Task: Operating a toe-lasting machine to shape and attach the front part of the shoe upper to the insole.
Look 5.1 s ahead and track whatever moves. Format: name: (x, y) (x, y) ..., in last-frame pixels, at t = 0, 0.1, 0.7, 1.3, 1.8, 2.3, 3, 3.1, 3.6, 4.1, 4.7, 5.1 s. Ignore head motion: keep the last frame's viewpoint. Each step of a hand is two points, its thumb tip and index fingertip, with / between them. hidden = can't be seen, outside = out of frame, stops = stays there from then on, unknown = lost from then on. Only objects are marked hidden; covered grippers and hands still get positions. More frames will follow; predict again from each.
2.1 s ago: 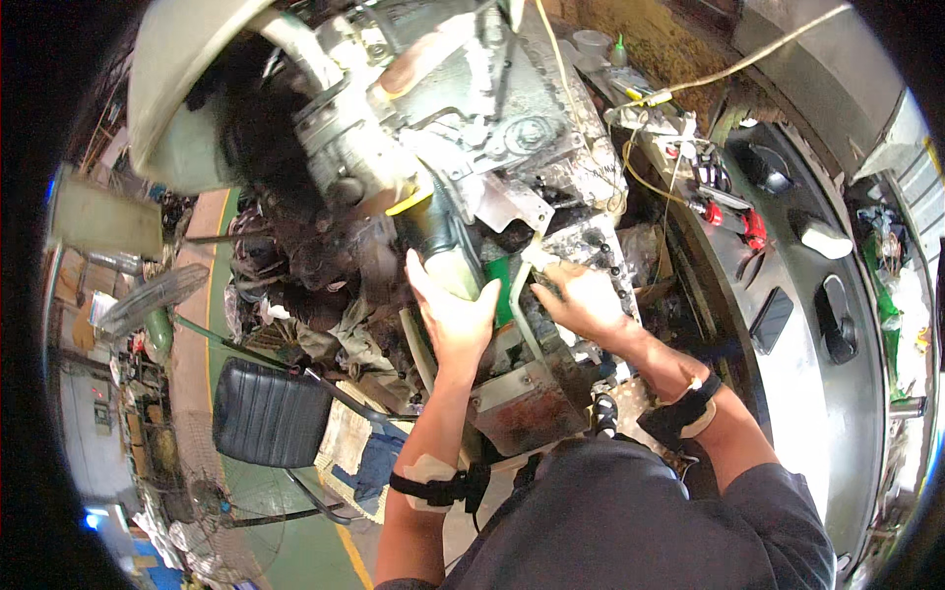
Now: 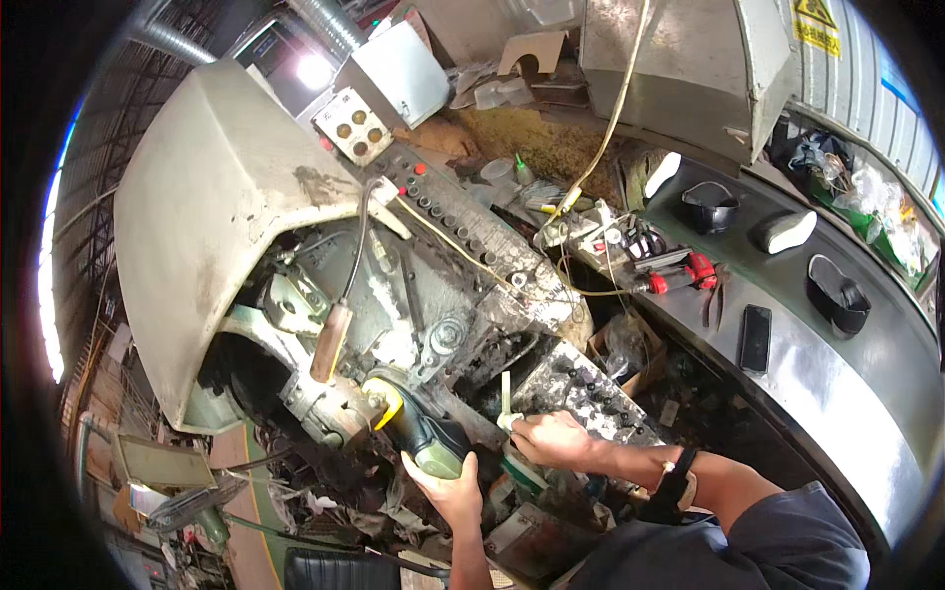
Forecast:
black loafer on a green last: (421, 432) (420, 431) (414, 423) (418, 439) (531, 517) (711, 449) hidden hidden hidden hidden hidden hidden
black leather shoe upper: (837, 292) (837, 292) (837, 292) (837, 292) (837, 292) (837, 292) (837, 292) (837, 292) (858, 342) (847, 425) (870, 404) (822, 401)
green shoe last with white insole: (786, 232) (786, 232) (786, 232) (786, 232) (786, 232) (786, 232) (786, 232) (786, 232) (786, 232) (800, 253) (830, 382) (826, 414)
left hand: (470, 459)/(404, 452) (470, 458)/(405, 450) (439, 447)/(403, 440) (406, 490)/(400, 478) (442, 452)/(465, 435) (653, 368)/(662, 371) (668, 436)/(661, 431) (678, 431)/(670, 423) (744, 371)/(751, 353) (786, 282)/(786, 244) (815, 434)/(828, 438) (835, 350)/(831, 360)
right hand: (520, 439)/(522, 432) (518, 439)/(522, 430) (476, 479)/(476, 430) (465, 495)/(451, 437) (593, 574)/(591, 513) (728, 491)/(752, 441) unknown

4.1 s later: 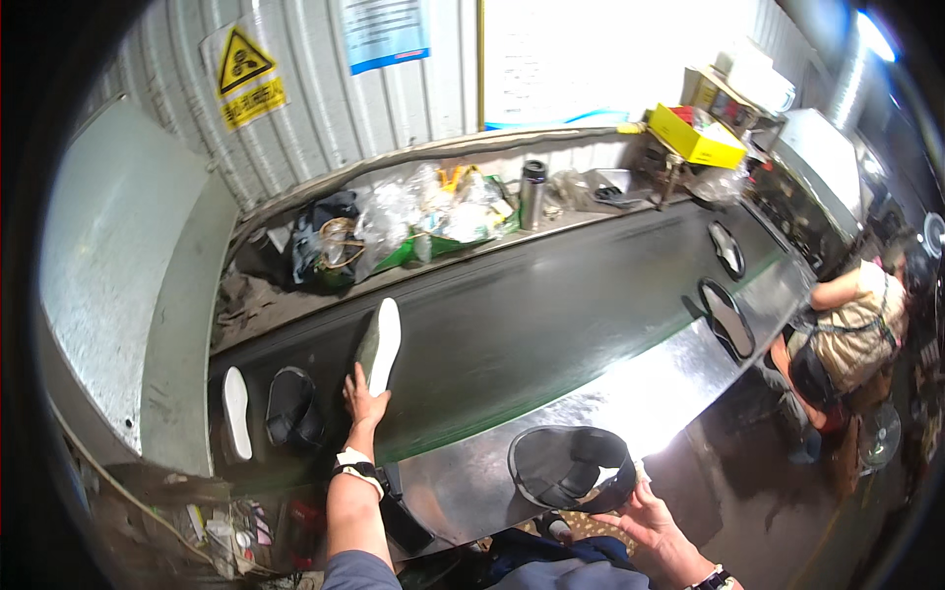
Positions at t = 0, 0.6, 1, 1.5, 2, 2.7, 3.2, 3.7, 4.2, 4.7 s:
black leather shoe upper: (570, 468) (579, 408) (526, 479) (521, 463) (535, 483) outside hidden hidden hidden hidden
green shoe last with white insole: (378, 348) (510, 464) (538, 486) (548, 487) (567, 499) outside hidden hidden hidden hidden
left hand: (389, 394)/(356, 363) (549, 507)/(565, 495) (483, 431)/(491, 434) (469, 427)/(465, 435) (505, 449)/(479, 454) outside unknown
right hand: (640, 483)/(626, 469) (644, 430)/(625, 426) (591, 518)/(591, 504) (557, 519)/(572, 471) (581, 528)/(579, 484) outside unknown

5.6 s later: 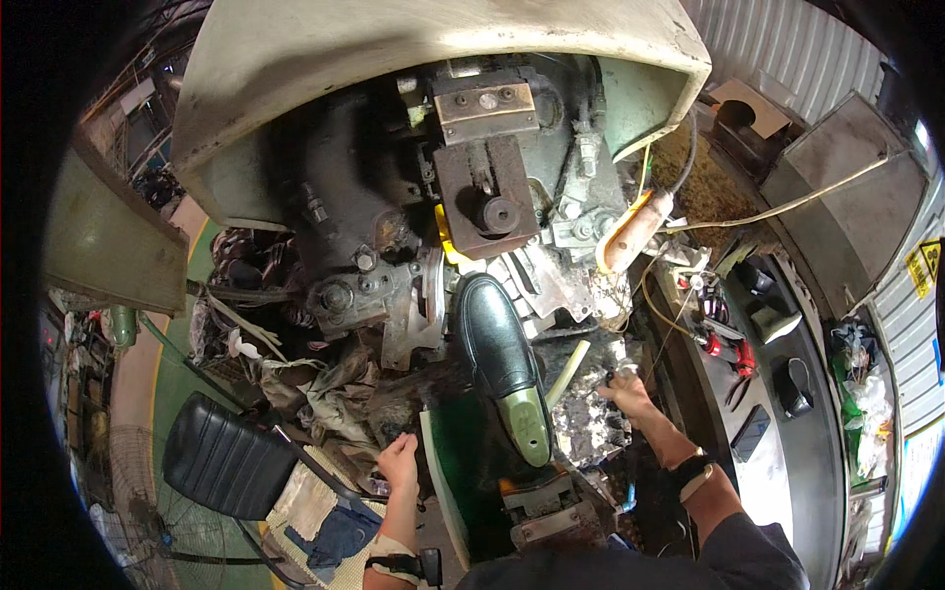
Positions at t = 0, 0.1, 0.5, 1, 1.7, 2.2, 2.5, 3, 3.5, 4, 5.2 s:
black leather shoe upper: (793, 386) (793, 386) (793, 386) (793, 386) (793, 386) (793, 386) (793, 386) (769, 489) (762, 500) (767, 529) (748, 524)
green shoe last with white insole: (775, 323) (775, 323) (775, 323) (775, 323) (775, 323) (775, 323) (775, 323) (792, 355) (808, 393) (822, 434) (786, 554)
left hand: (397, 443)/(390, 440) (385, 462)/(376, 459) (430, 500)/(425, 494) (393, 440)/(386, 434) (724, 484)/(736, 471) (725, 479)/(734, 468) (765, 455)/(780, 441) (822, 453)/(819, 449) (741, 345)/(747, 310) (786, 414)/(805, 402) (790, 494)/(782, 492)
right hand: (605, 384)/(623, 368) (624, 382)/(644, 366) (618, 388)/(628, 376) (687, 471)/(697, 459) (708, 544)/(707, 543) (718, 539)/(729, 520) (750, 543)/(752, 539) (789, 527)/(772, 531) (780, 532)/(768, 533) (778, 566)/(774, 555) (742, 566)/(774, 570)

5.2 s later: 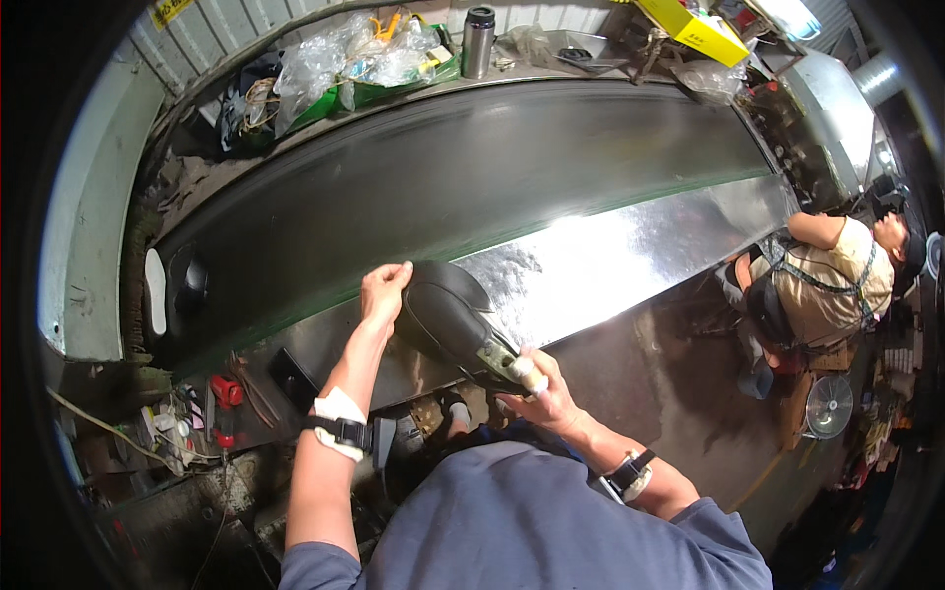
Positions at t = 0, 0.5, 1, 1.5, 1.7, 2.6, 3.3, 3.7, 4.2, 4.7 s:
black leather shoe upper: (455, 314) (465, 329) (466, 338) (425, 419) (384, 486) outside outside outside outside outside
green shoe last with white insole: (495, 355) (506, 367) (505, 371) (484, 464) (454, 535) outside outside stops
left hand: (411, 265)/(408, 272) (421, 285)/(415, 298) (425, 294)/(413, 304) (362, 375)/(354, 383) (296, 468)/(298, 470) outside outside outside outside outside
right hand: (502, 394)/(522, 365) (519, 397)/(527, 354) (522, 415)/(517, 348) (451, 381)/(442, 351) (398, 447)/(383, 424) outside outside outside outside (326, 480)/(326, 478)

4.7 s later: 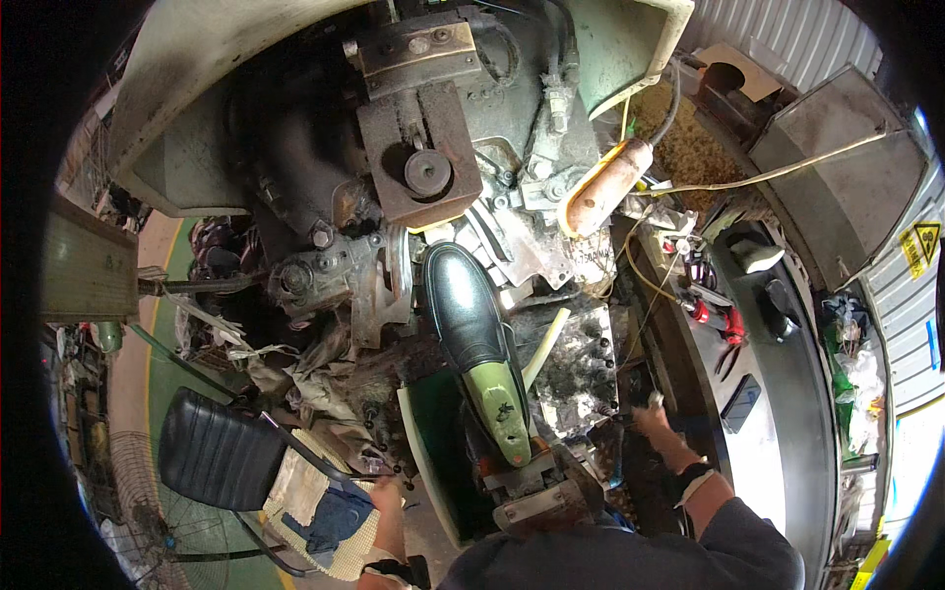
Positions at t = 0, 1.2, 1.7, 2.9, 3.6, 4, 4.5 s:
black leather shoe upper: hidden (468, 467) outside (833, 537) outside hidden hidden
green shoe last with white insole: hidden hidden (477, 566) (810, 565) outside hidden hidden
black leather shoe upper: (465, 313) (465, 313) (465, 313) (465, 313) (465, 313) (484, 329) (590, 416)
green shoe last with white insole: (495, 398) (495, 398) (495, 398) (495, 398) (495, 398) (492, 385) (552, 458)
left hand: (413, 457)/(409, 452) (478, 470)/(466, 437) (293, 470)/(312, 430) (818, 473)/(810, 469) (649, 448)/(647, 432) (510, 398)/(446, 374) (526, 497)/(505, 449)
right hand: (657, 403)/(653, 401) (662, 407)/(656, 404) (526, 566)/(550, 520) (767, 574)/(788, 562) outside (765, 510)/(773, 504) (719, 454)/(712, 427)

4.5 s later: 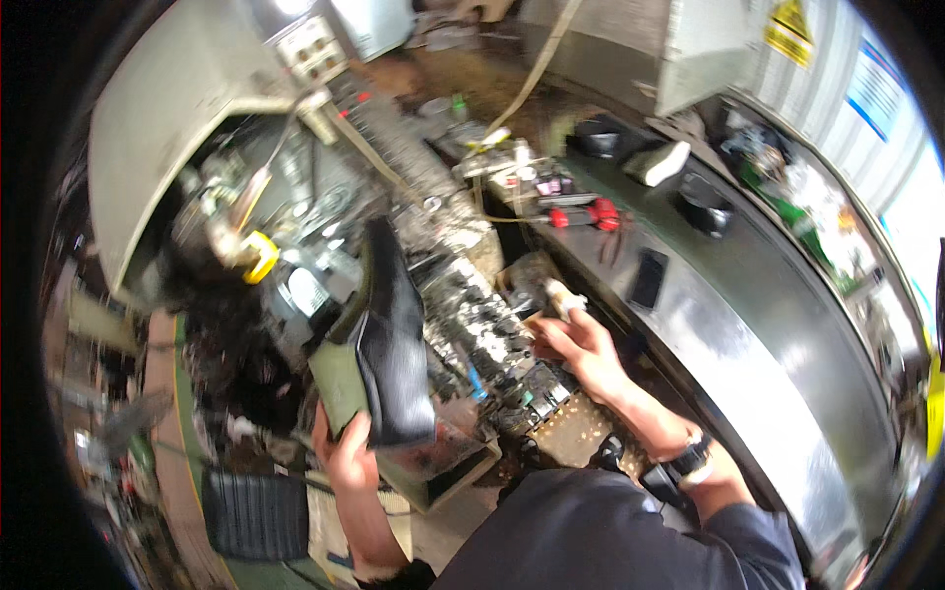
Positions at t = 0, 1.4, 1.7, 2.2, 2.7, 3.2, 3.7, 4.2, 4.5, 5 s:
black leather shoe upper: (393, 339) (879, 434) stops
green shoe last with white insole: (345, 372) (879, 456) stops
black leather shoe upper: (704, 204) (704, 204) (704, 204) (739, 299) (769, 365) (765, 383) (794, 418) (793, 403) (794, 388) (751, 369)
green shoe last with white insole: (659, 162) (659, 162) (659, 162) (679, 182) (703, 207) (731, 240) (758, 362) (776, 329) stops
left hand: (355, 415)/(333, 383) (615, 350)/(608, 350) (704, 285)/(697, 277) (752, 274)/(753, 276) (655, 203)/(645, 167) (706, 254)/(726, 233) (734, 413)/(748, 420) (791, 356)/(779, 361) (796, 331)/(790, 340) (769, 305)/(764, 336)
right hand: (559, 328)/(549, 308) (721, 376)/(729, 368) (710, 432)/(732, 409) (765, 386)/(765, 392) (778, 394)/(767, 389) (770, 411)/(767, 402) (792, 461)/(784, 447) (796, 470)/(790, 458) (795, 461)/(789, 451) (746, 438)/(755, 438)

